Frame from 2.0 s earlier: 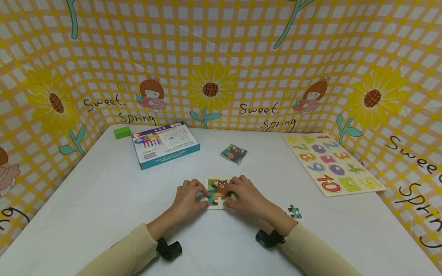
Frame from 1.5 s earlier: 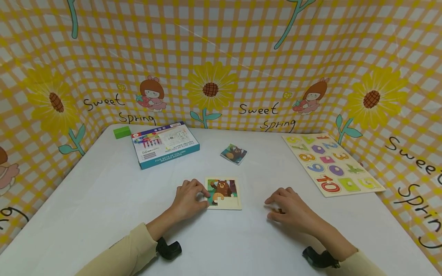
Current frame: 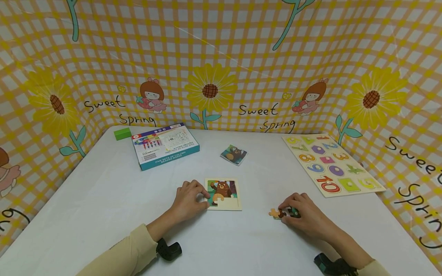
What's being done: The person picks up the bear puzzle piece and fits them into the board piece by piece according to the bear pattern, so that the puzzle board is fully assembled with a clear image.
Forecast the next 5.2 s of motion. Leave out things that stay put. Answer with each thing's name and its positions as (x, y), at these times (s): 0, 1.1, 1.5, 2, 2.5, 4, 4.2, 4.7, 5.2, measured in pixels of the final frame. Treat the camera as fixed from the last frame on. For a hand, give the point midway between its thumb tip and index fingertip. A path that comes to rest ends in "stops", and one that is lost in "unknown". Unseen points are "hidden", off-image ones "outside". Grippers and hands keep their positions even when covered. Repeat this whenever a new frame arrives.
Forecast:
orange and brown puzzle piece: (278, 214) (229, 200) (224, 200) stops
right hand: (291, 212) (245, 201) (239, 201) stops

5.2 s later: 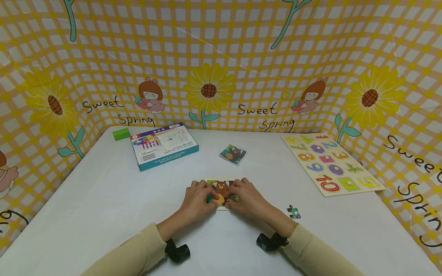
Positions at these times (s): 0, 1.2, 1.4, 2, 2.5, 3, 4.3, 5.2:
teal and brown puzzle piece: (294, 212) (294, 212) (294, 212) (293, 212) (294, 212) (285, 207) (233, 200) (233, 200)
right hand: (237, 201) (276, 203) (290, 206) (305, 212) (307, 212) (297, 208) (247, 201) (247, 201)

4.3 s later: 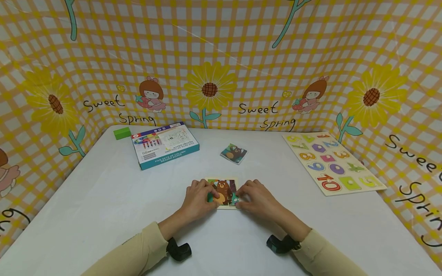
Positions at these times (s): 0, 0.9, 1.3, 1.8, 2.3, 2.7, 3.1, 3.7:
left hand: (230, 200) (235, 199) (239, 199) stops

